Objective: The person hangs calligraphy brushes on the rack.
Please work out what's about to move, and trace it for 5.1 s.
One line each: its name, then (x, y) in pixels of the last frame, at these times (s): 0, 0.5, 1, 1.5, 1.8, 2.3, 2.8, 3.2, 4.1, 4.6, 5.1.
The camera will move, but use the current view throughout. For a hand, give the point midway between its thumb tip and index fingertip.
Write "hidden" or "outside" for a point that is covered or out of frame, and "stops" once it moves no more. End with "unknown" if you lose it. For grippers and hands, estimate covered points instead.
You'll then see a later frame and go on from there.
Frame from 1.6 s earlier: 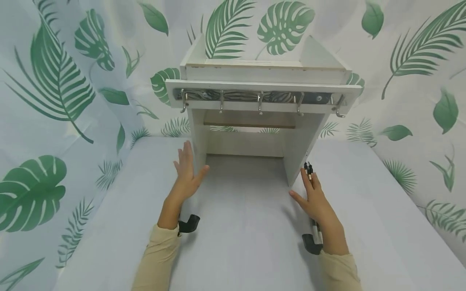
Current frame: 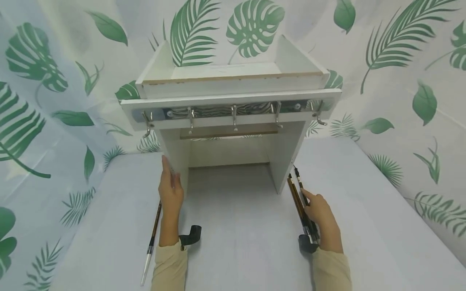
dark brown calligraphy brush with black ends: (307, 202) (314, 199) (328, 199) (351, 193) (352, 190) (345, 188) (341, 188) (336, 188) (318, 179) (300, 169) (300, 169)
right hand: (313, 198) (320, 194) (330, 184) (349, 180) (352, 184) (347, 186) (345, 185) (343, 186) (330, 181) (327, 182) (321, 187)

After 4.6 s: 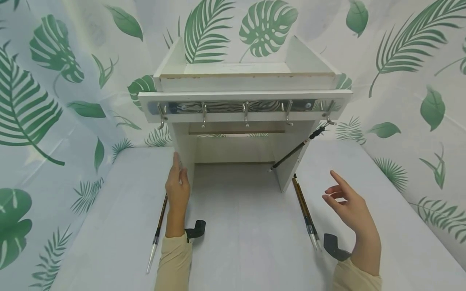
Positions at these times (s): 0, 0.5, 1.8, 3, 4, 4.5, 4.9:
reddish-brown calligraphy brush: (307, 209) (307, 209) (308, 204) (330, 193) (345, 175) (317, 183) (307, 182)
right hand: (333, 182) (326, 188) (316, 202) (338, 184) (350, 177) (325, 184) (314, 184)

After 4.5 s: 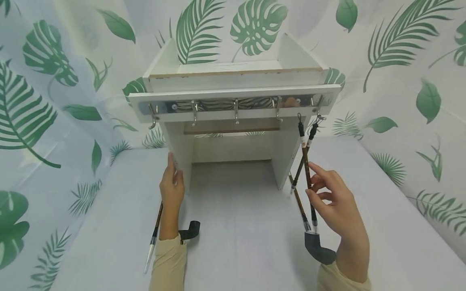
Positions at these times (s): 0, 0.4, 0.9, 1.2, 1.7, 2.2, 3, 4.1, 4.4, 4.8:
reddish-brown calligraphy brush: (308, 178) (299, 178) (295, 177) stops
right hand: (317, 179) (306, 180) (302, 178) (303, 177) (302, 178) (302, 178) (300, 178) (305, 175) stops

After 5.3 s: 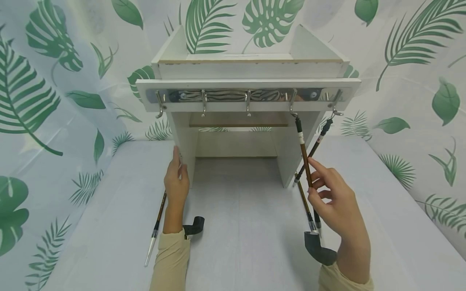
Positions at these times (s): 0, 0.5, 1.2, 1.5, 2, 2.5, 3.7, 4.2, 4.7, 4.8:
reddish-brown calligraphy brush: (308, 173) (306, 173) (304, 173) (303, 174) (300, 173) (296, 174) (284, 166) (280, 164) (276, 153) (276, 153)
right hand: (317, 175) (315, 174) (313, 173) (313, 174) (311, 175) (308, 174) (295, 167) (292, 164) (294, 168) (298, 170)

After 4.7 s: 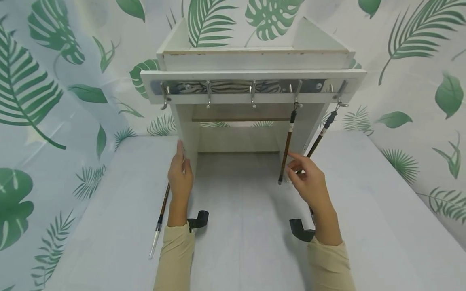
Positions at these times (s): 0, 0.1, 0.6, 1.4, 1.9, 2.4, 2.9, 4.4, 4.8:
golden-brown calligraphy brush: (311, 209) (311, 209) (311, 209) (311, 209) (308, 194) (309, 195) (311, 187) hidden hidden
right hand: (297, 162) (301, 164) (317, 174) (312, 185) (312, 184) (315, 183) (318, 179) (322, 161) (295, 170)

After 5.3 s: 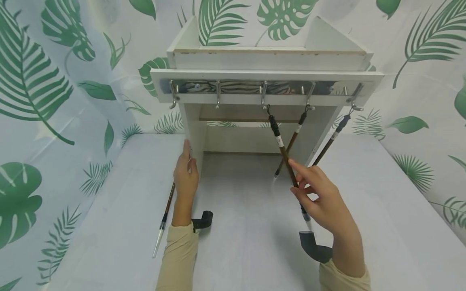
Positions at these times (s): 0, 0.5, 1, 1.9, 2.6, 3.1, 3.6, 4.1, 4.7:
golden-brown calligraphy brush: (289, 167) (288, 167) (287, 166) (282, 166) (281, 167) (280, 167) (279, 167) (259, 159) (259, 159)
right hand: (300, 178) (298, 177) (297, 177) (292, 176) (290, 175) (290, 175) (289, 175) (288, 174) (303, 167)

